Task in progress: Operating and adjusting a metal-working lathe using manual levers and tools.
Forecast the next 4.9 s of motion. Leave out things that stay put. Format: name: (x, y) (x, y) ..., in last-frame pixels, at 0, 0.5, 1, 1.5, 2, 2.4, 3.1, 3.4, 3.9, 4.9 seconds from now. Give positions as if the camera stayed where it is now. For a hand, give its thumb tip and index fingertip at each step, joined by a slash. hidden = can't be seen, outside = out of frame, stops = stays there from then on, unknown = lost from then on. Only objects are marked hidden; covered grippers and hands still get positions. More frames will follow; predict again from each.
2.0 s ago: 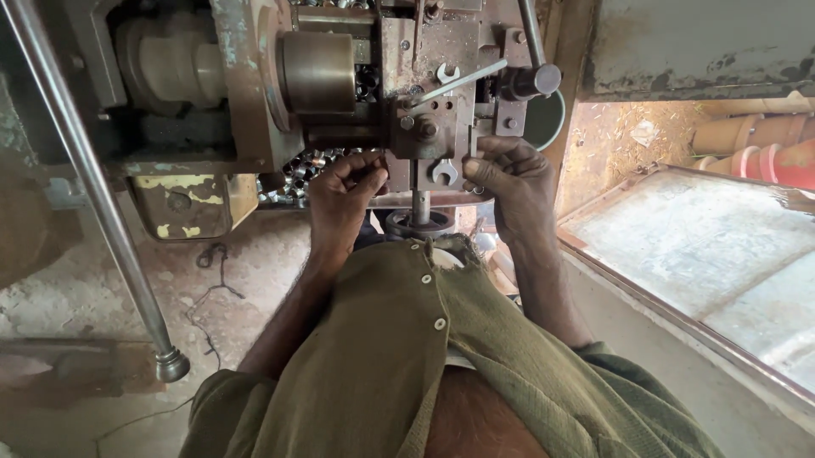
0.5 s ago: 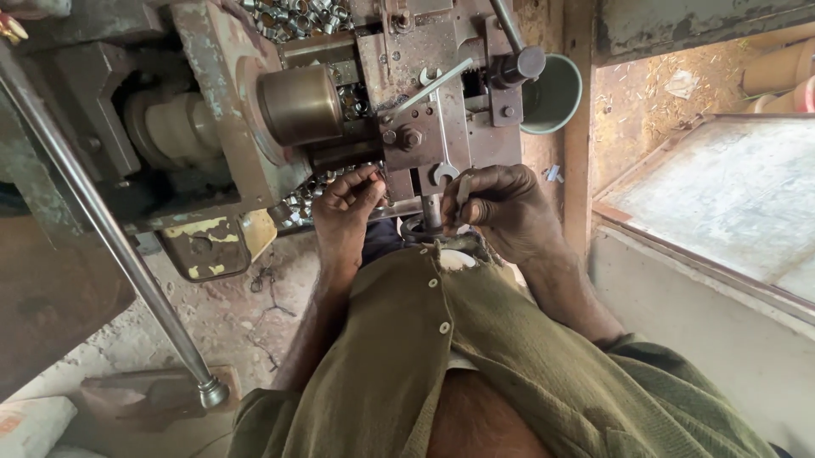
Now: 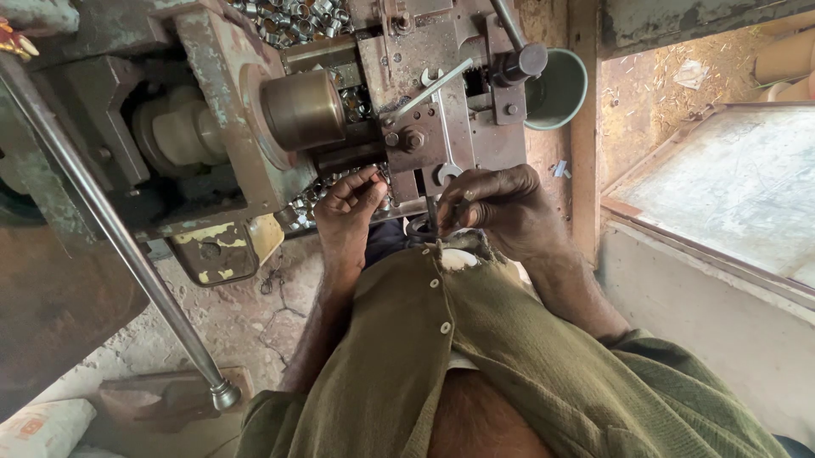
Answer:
small steel cutting tool bit: (433, 215) (432, 215) (457, 189) (475, 110) (410, 106) (398, 115) (383, 117) (383, 124) (384, 114) (377, 115)
left hand: (381, 188)/(374, 172) (380, 186)/(374, 170) (383, 187)/(378, 170) (374, 175)/(374, 162) (379, 152)/(373, 139) (384, 150)/(379, 134) stops
right hand: (475, 218)/(469, 198) (468, 221)/(459, 200) (462, 208)/(454, 166) (486, 98)/(484, 77) (424, 87)/(426, 79) (408, 101)/(403, 91) (383, 122)/(371, 103) (384, 118)/(376, 103) (386, 119)/(373, 100) (379, 121)/(369, 108)

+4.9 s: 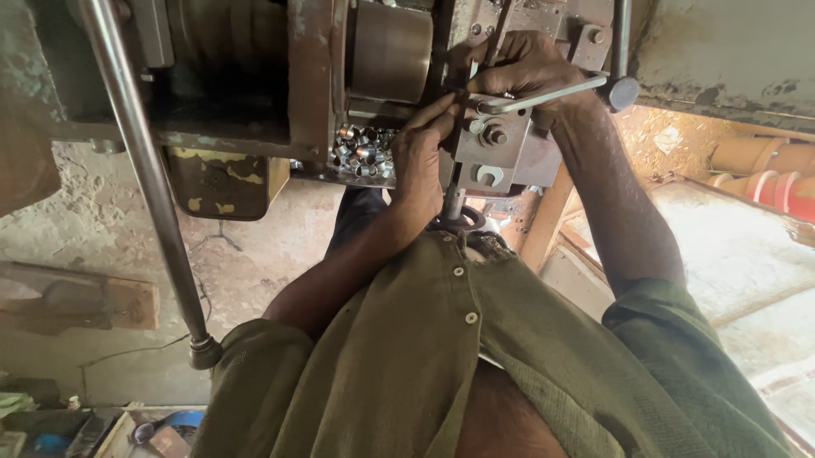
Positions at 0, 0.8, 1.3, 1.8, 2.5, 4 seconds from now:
long silver Allen key: (548, 95) (548, 95) (548, 95) (548, 95) (549, 86) (491, 152)
left hand: (451, 114)/(457, 95) (451, 113)/(459, 89) (458, 127)/(458, 81) (456, 155)/(467, 77) (466, 137)/(473, 70) (463, 142)/(471, 81)
right hand: (473, 85)/(461, 64) (487, 85)/(476, 81) (477, 80)/(478, 73) (485, 85)/(483, 79) (599, 68)/(618, 45) (443, 187)/(463, 156)

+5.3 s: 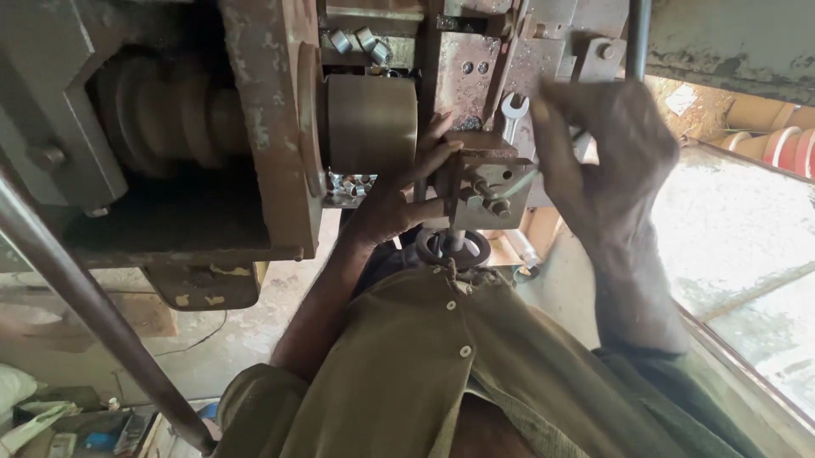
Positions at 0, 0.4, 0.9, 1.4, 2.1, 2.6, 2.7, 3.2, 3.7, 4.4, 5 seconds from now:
long silver Allen key: (525, 178) (496, 228) (449, 228) (497, 186) (528, 190) (537, 183) (534, 183) (526, 186) (510, 152) hidden hidden
left hand: (452, 213)/(459, 148) (450, 213)/(461, 146) (456, 215)/(460, 147) (451, 214)/(455, 146) (460, 218)/(461, 151) (461, 212)/(457, 154) (461, 211)/(458, 152) (456, 205)/(454, 142) (455, 197)/(447, 125) (373, 285)/(367, 252) (311, 349)/(302, 326)
right hand: (559, 109)/(558, 86) (485, 258)/(483, 257) (403, 261)/(402, 241) (505, 91)/(503, 69) (506, 209)/(563, 170) (519, 208)/(576, 167) (515, 210)/(573, 170) (515, 223)/(546, 163) (489, 187)/(550, 157) (475, 159)/(514, 145) unknown

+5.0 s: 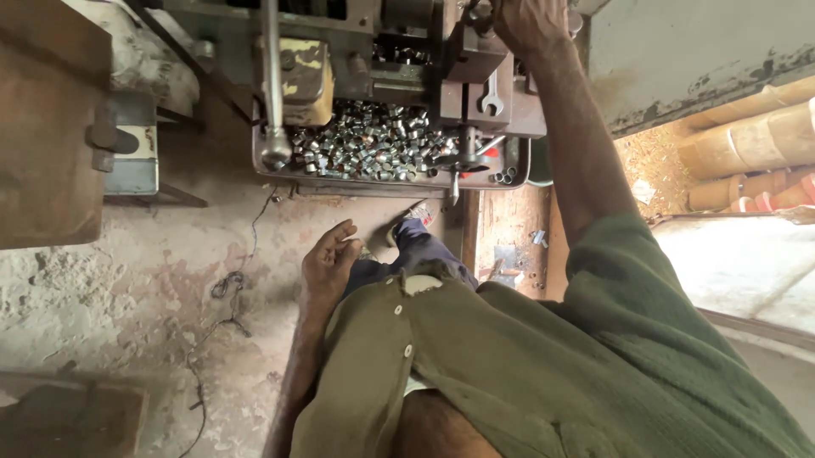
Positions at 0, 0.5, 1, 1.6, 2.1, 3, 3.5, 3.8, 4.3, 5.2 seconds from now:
long silver Allen key: hidden hidden hidden (543, 52) hidden hidden (581, 17) stops
double open-ended spanner: (493, 70) (493, 70) (493, 70) (493, 70) (493, 70) (529, 50) (505, 55) (497, 53) (487, 51) (495, 68)
left hand: (357, 245)/(349, 222) (390, 217)/(385, 195) (496, 27)/(482, 4) outside (480, 5)/outside (480, 4)/outside outside/(482, 23) outside/(487, 10) (487, 1)/(485, 13) (492, 0)/outside

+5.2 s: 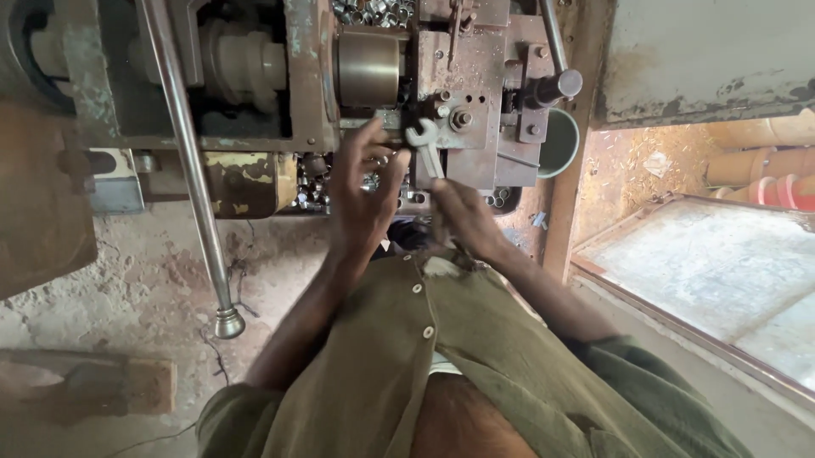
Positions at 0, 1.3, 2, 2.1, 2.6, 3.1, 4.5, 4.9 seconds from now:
double open-ended spanner: (434, 178) (452, 177) (453, 181) (453, 179) (409, 179) (387, 195) (535, 180) (575, 148)
left hand: (405, 157)/(382, 122) (432, 146)/(427, 110) (438, 158)/(445, 116) (436, 160)/(437, 96) (383, 199)/(420, 109) (404, 175)/(408, 169) (388, 298)/(405, 274) (391, 286)/(397, 261)
right hand: (438, 185)/(425, 204) (450, 166)/(445, 195) (445, 173)/(446, 202) (444, 175)/(446, 202) (380, 168)/(388, 190) (378, 203)/(376, 222) (520, 204)/(525, 196) (567, 171)/(557, 144)

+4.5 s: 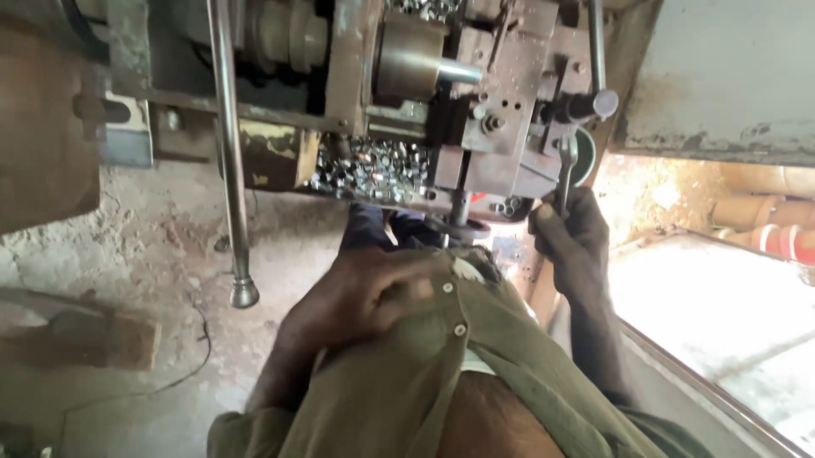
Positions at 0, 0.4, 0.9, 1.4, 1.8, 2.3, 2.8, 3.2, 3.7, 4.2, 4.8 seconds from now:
double open-ended spanner: (563, 191) (608, 165) (503, 193) (492, 187) (480, 189) (479, 187) (455, 183) (448, 178) (551, 183) (533, 138) (528, 124)
left hand: (402, 287)/(420, 266) (409, 276)/(416, 252) (435, 169)/(434, 138) (457, 145)/(464, 101) (461, 155)/(466, 97) (463, 161)/(468, 103) (467, 155)/(473, 104) (464, 159)/(472, 102) (461, 152)/(463, 93) (467, 155)/(470, 100) (467, 150)/(472, 100)
right hand: (543, 213)/(548, 206) (595, 186)/(588, 159) (506, 196)/(488, 189) (493, 185)/(476, 180) (482, 187)/(465, 180) (475, 175)/(462, 196) (431, 185)/(437, 206) (425, 188)/(423, 197) (528, 187)/(506, 189) (514, 149)/(540, 127) (517, 147)/(536, 125)

